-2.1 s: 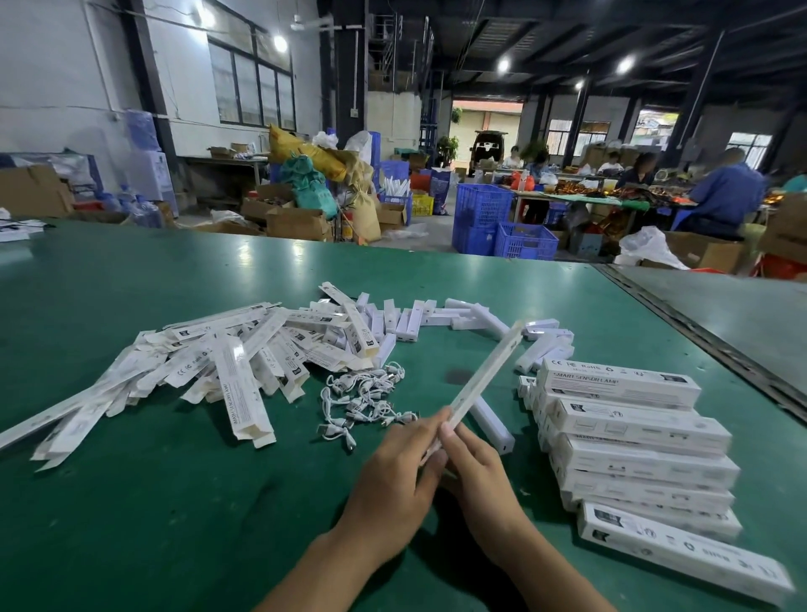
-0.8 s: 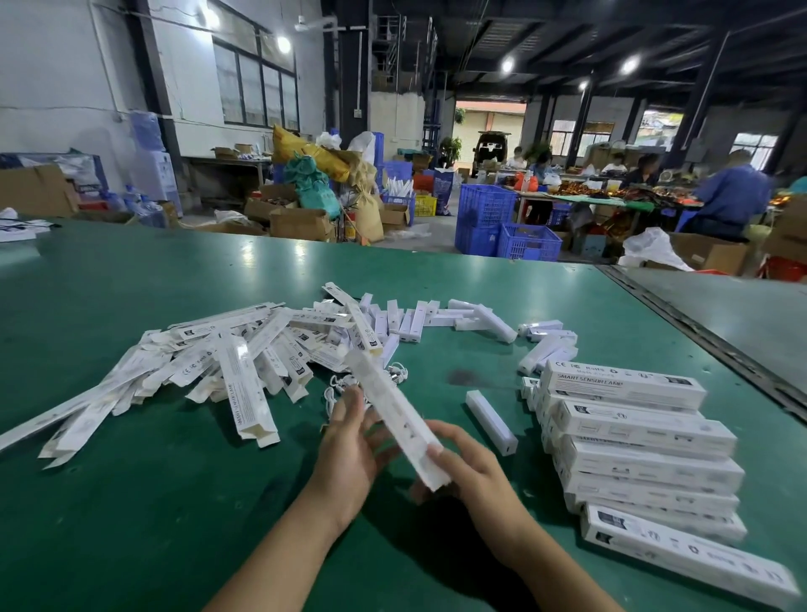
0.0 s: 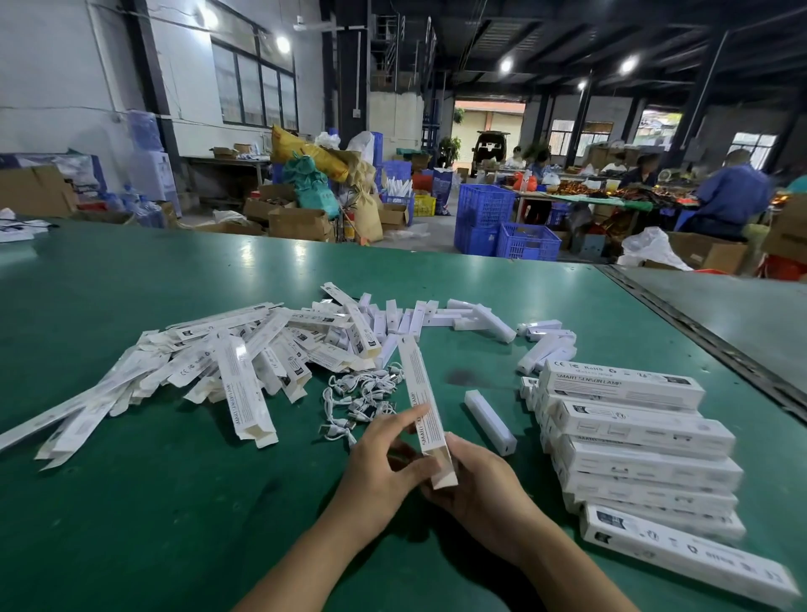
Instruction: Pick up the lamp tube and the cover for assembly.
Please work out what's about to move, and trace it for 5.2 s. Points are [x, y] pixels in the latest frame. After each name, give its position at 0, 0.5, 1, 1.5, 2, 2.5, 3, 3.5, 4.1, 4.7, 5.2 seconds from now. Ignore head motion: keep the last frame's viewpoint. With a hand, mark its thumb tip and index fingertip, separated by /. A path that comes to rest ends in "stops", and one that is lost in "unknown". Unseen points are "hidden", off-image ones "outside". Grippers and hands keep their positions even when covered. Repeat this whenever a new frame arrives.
long white lamp carton: [424, 406] [429, 395] [418, 417] [409, 411] [411, 409] [416, 409] [418, 412] [388, 409] [345, 403] [312, 397] [333, 394]
short white lamp tube: [489, 421] [489, 421] [489, 421] [489, 421] [489, 421] [489, 421] [489, 421] [489, 421] [475, 415] [429, 419] [431, 428]
left hand: [454, 460]/[433, 404] [440, 459]/[434, 414] [431, 449]/[430, 414] [423, 441]/[426, 417] [402, 425]/[432, 421] [425, 456]/[436, 430] [372, 400]/[384, 387] [414, 431]/[410, 425] [358, 400]/[357, 402] [330, 393]/[331, 390] [349, 393]/[350, 392]
right hand: [435, 440]/[405, 430] [436, 442]/[425, 441] [428, 456]/[436, 453] [412, 469]/[418, 454] [428, 453]/[425, 446] [429, 458]/[434, 449] [442, 457]/[447, 402] [416, 461]/[415, 444] [474, 444]/[466, 424] [452, 439]/[460, 412] [450, 437]/[471, 398]

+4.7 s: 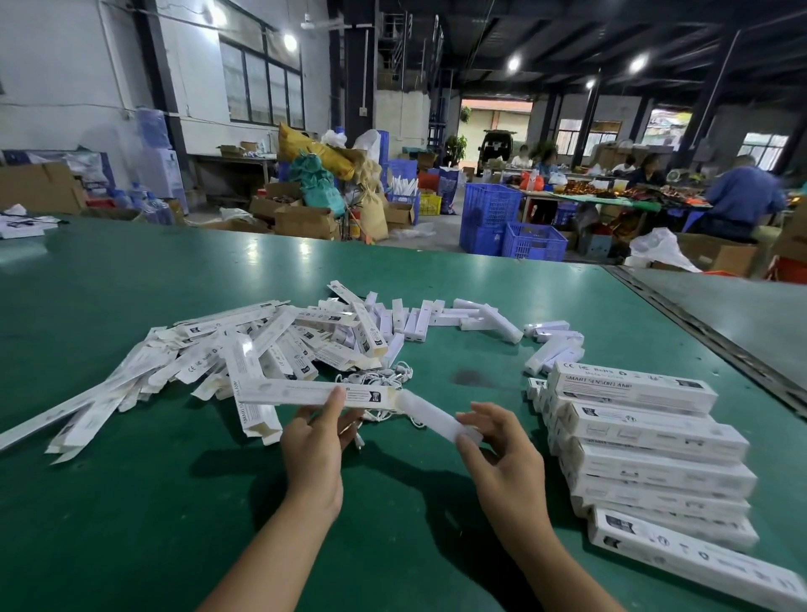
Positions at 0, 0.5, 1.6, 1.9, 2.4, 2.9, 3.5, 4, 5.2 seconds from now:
long white lamp carton: [319, 395] [340, 392] [381, 405] [307, 393] [286, 395] [298, 394] [306, 395] [316, 394] [355, 388]
short white lamp tube: [436, 419] [438, 428] [455, 439] hidden hidden hidden hidden hidden hidden
coiled white cable: hidden hidden [411, 417] [411, 417] [411, 423] [410, 442] [423, 449] [427, 439] [419, 430]
left hand: [337, 391]/[338, 389] [355, 392]/[356, 391] [401, 411]/[404, 406] [326, 385]/[318, 383] [307, 387]/[300, 387] [317, 387]/[306, 382] [322, 385]/[316, 388] [336, 388]/[332, 385] [368, 394]/[334, 363]
right hand: [460, 440]/[467, 412] [457, 438]/[479, 399] [451, 431]/[442, 401] [431, 431]/[427, 423] [428, 423]/[416, 398] [406, 432]/[398, 422] [419, 452]/[415, 440] [423, 440]/[427, 426] [424, 433]/[427, 418]

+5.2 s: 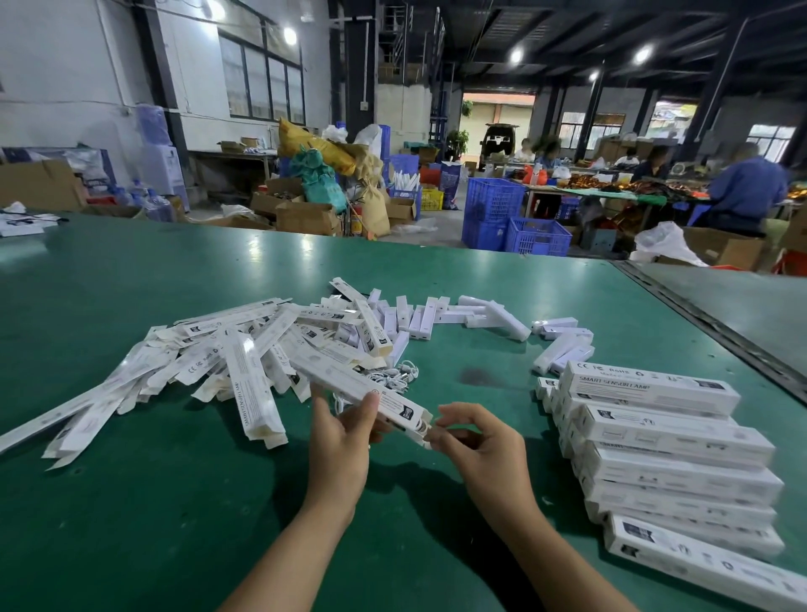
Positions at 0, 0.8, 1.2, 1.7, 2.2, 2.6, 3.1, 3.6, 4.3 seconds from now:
long white lamp carton: [359, 389] [399, 385] [401, 394] [403, 397] [403, 397] [405, 395] [409, 404] [416, 387] [614, 397]
left hand: [373, 395]/[338, 363] [432, 440]/[415, 375] [409, 413]/[415, 382] [407, 419]/[424, 399] [418, 417]/[426, 406] [427, 426]/[430, 410] [399, 412]/[427, 418] [415, 423]/[437, 402] [287, 420]/[256, 410]
right hand: [431, 436]/[435, 420] [433, 434]/[446, 427] [426, 448]/[423, 428] [424, 431]/[429, 407] [430, 431]/[430, 428] [427, 435]/[426, 429] [420, 437]/[438, 407] [425, 433]/[409, 429] [533, 391]/[529, 393]

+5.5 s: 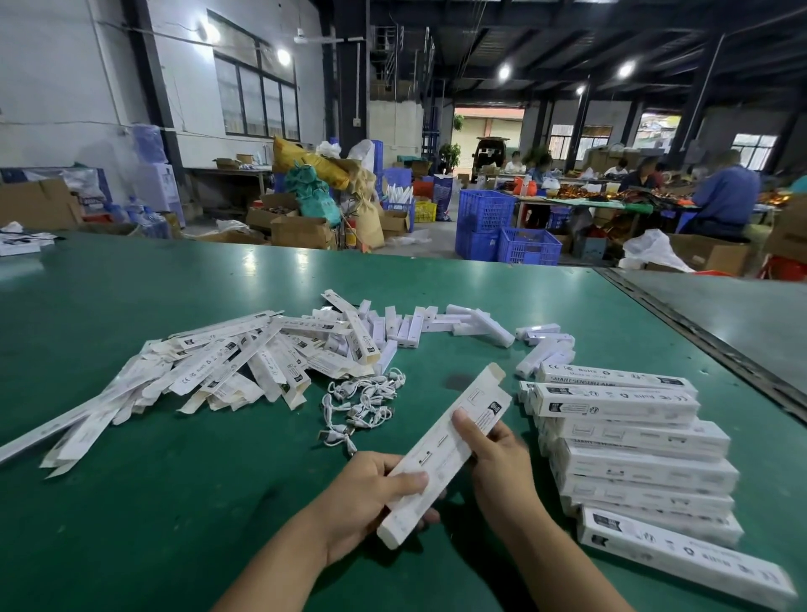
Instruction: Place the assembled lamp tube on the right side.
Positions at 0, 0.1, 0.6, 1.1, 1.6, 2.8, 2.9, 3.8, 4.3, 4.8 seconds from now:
long white lamp carton: [446, 452] [445, 450] [414, 425] [410, 424] [395, 418] [396, 419] [396, 419] [319, 396] [292, 395] [283, 397]
short white lamp tube: [386, 355] [386, 355] [386, 355] [386, 355] [386, 355] [386, 355] [386, 355] [386, 355] [389, 357] [399, 374]
left hand: [429, 480]/[438, 478] [424, 468]/[434, 464] [392, 435]/[406, 411] [405, 445]/[411, 416] [389, 425]/[402, 419] [395, 430]/[406, 421] [396, 432]/[407, 419] [345, 395]/[344, 395] [306, 395]/[303, 399] [293, 390]/[294, 399]
right hand: [452, 420]/[447, 424] [450, 416]/[455, 411] [411, 447]/[404, 431] [408, 445]/[416, 424] [397, 454]/[401, 429] [417, 442]/[408, 433] [414, 444]/[407, 437] [384, 390]/[377, 383] [375, 370]/[384, 367] [418, 384]/[416, 382]

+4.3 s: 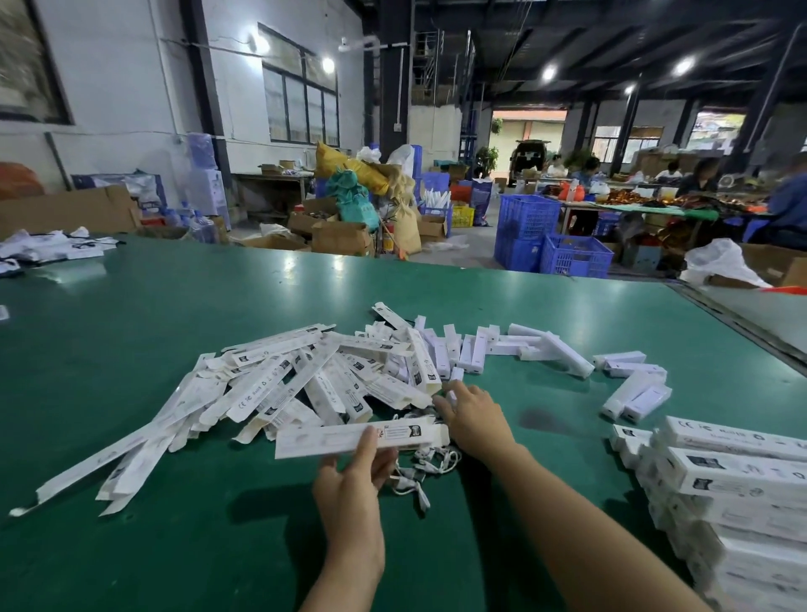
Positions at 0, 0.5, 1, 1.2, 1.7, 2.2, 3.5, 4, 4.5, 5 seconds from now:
long white lamp carton: [361, 438] [352, 438] [350, 435] [351, 433] [388, 434] [388, 433] [358, 437] [386, 434] [390, 434] [401, 434]
short white lamp tube: [454, 385] [477, 414] [468, 443] [464, 453] [479, 455] hidden hidden hidden hidden hidden
coiled white cable: [410, 486] [410, 486] [410, 486] [410, 486] [410, 486] [410, 486] [457, 505] [474, 470] [472, 479] hidden
left hand: [372, 434]/[367, 435] [359, 429]/[357, 435] [363, 429]/[362, 432] [367, 429]/[368, 429] [406, 434]/[403, 432] [408, 434]/[405, 430] [372, 430]/[372, 435] [401, 434]/[404, 434] [408, 436]/[410, 435] [421, 440]/[405, 426]
right hand: [439, 400]/[448, 396] [499, 427]/[499, 425] [494, 453]/[490, 450] [488, 458]/[483, 457] [486, 447]/[497, 444] [480, 437]/[457, 417] [444, 506]/[447, 498] [465, 471]/[480, 437] [470, 473]/[478, 446] [461, 484]/[460, 459]

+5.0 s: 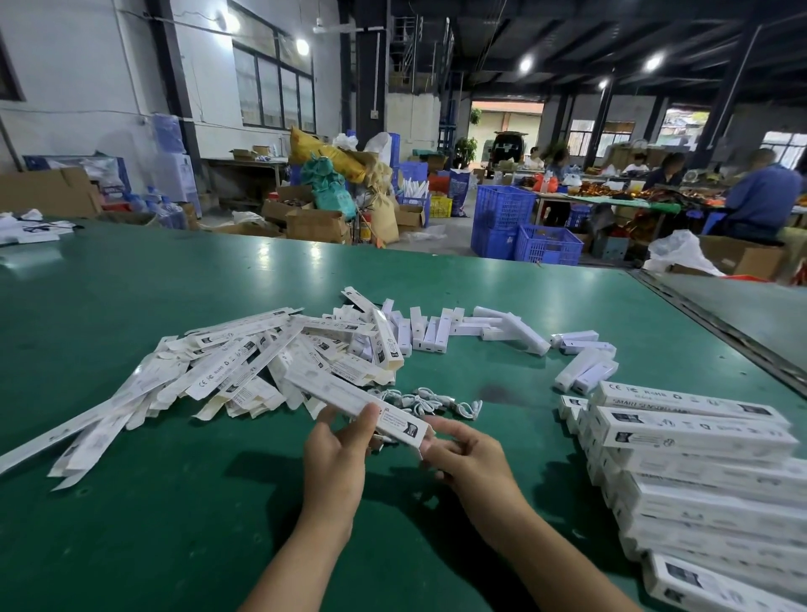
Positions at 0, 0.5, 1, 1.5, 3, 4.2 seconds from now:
long white lamp carton: [358, 404] [404, 403] [397, 405] [391, 407] [414, 386] [682, 399]
left hand: [375, 408]/[363, 398] [414, 439]/[417, 394] [421, 435]/[415, 396] [412, 434]/[413, 409] [412, 434]/[425, 411] [403, 447]/[398, 408]
right hand: [415, 449]/[416, 427] [424, 439]/[444, 448] [423, 440]/[429, 435] [416, 448]/[415, 432] [423, 428]/[415, 439] [556, 383]/[561, 375]

